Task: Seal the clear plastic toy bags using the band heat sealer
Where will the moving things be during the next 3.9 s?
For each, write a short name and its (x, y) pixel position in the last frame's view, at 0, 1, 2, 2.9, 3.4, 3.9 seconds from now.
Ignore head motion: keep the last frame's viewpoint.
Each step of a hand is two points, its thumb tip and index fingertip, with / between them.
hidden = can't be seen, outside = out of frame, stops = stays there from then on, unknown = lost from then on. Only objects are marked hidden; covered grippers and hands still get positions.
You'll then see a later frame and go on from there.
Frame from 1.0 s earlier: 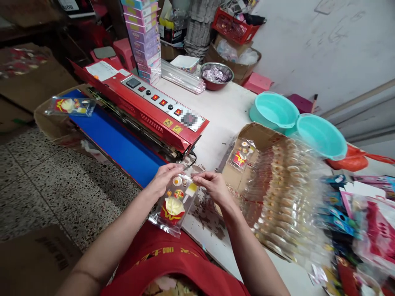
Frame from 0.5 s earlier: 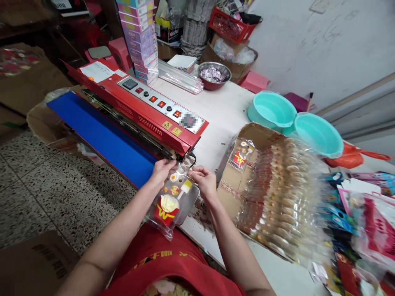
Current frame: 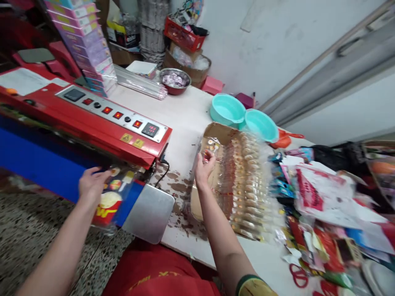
clear bag of toy fries and food: (113, 197) outside hidden hidden hidden hidden
clear bag of toy fries and food: (210, 150) (189, 178) (135, 223) hidden hidden hidden
left hand: (114, 170)/(103, 166) (192, 190)/(184, 171) (149, 179)/(145, 179) unknown
right hand: (200, 155)/(206, 152) (184, 201)/(213, 178) (156, 187)/(160, 187) (226, 230)/(252, 224) (272, 244)/(273, 245) (276, 217)/(272, 214)

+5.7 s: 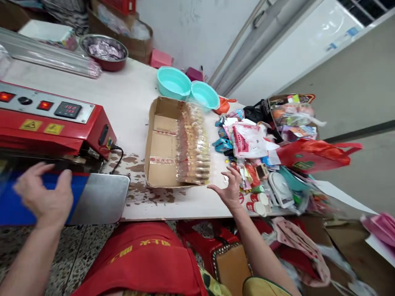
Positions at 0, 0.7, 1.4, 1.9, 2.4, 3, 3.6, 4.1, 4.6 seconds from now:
clear bag of toy fries and food: (193, 180) (181, 174) (84, 214) hidden hidden hidden hidden hidden hidden
clear bag of toy fries and food: hidden hidden hidden hidden (193, 179) (160, 176) (112, 201) (87, 198) outside
left hand: (80, 172)/(67, 166) (159, 167)/(155, 152) (95, 166)/(92, 169) unknown
right hand: (206, 184)/(218, 172) (204, 163)/(204, 162) (107, 170)/(116, 164) (104, 160)/(115, 154) (211, 184)/(214, 184) (172, 160)/(174, 159) (107, 168)/(115, 166) (88, 161)/(101, 158) (150, 183)/(154, 177)

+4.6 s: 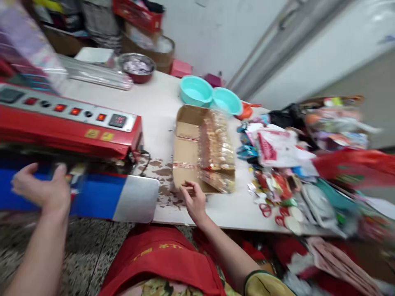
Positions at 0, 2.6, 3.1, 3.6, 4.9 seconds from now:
clear bag of toy fries and food: hidden hidden (259, 184) hidden (91, 230)
stack of clear toy bags: (216, 150) hidden (215, 144) (206, 139) (206, 139)
left hand: (77, 165)/(55, 161) (197, 130)/(194, 130) (205, 173)/(203, 173) (203, 164)/(193, 150) (134, 172)/(133, 172)

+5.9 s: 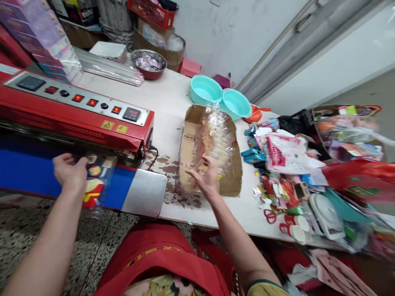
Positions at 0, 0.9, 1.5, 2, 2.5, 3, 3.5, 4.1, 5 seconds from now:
clear bag of toy fries and food: (201, 171) (183, 185) (117, 188) (70, 178) (7, 160) (7, 160) (7, 160) hidden hidden
clear bag of toy fries and food: hidden (204, 176) (204, 176) (208, 173) (218, 170) (155, 199) (139, 201) (138, 198) (138, 196)
right hand: (189, 168)/(200, 156) (196, 164)/(198, 163) (140, 157)/(149, 155) (217, 167)/(225, 162) (245, 161)/(249, 163) (184, 176)/(188, 181) (166, 178)/(166, 183) (161, 186)/(157, 181) (156, 186)/(160, 179)

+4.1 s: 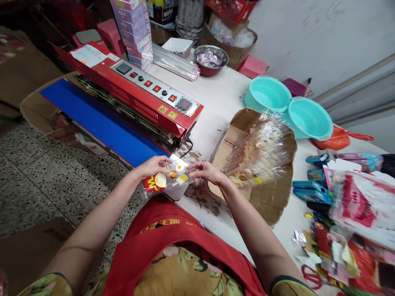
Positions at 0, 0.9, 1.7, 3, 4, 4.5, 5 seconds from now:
clear bag of toy fries and food: (167, 178) (167, 176) (164, 174) (158, 173) (165, 173) stops
left hand: (169, 173)/(172, 164) (148, 177)/(150, 169) (121, 171)/(119, 170) (164, 183)/(162, 169) stops
right hand: (190, 176)/(187, 171) (184, 173)/(189, 169) (188, 175)/(195, 169) (170, 174)/(171, 173) (190, 168)/(193, 162) (186, 162)/(186, 163) (186, 162)/(191, 157)

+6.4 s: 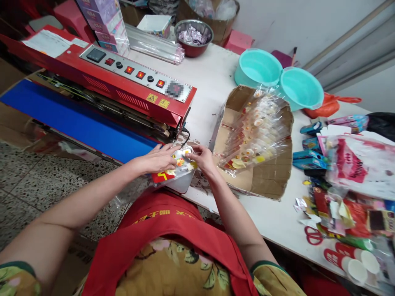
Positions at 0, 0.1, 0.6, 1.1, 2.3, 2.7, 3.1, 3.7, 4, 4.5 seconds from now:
clear bag of toy fries and food: (170, 167) (169, 167) (168, 168) (168, 167) (164, 173) (164, 172) (164, 172) (163, 169) (164, 174) (164, 172)
left hand: (175, 167)/(173, 168) (173, 165)/(172, 165) (159, 169)/(169, 164) (160, 162)/(168, 164) (181, 154)/(181, 154) (178, 152)/(178, 153) (180, 152)/(180, 153) (181, 144)/(179, 138) (175, 143)/(174, 143) (172, 137)/(168, 140)
right hand: (185, 153)/(189, 148) (185, 153)/(190, 148) (185, 155)/(190, 149) (185, 155)/(190, 149) (180, 153)/(181, 148) (187, 151)/(187, 147) (183, 155)/(184, 151) (184, 153)/(184, 155) (183, 152)/(184, 155) (179, 145)/(183, 143)

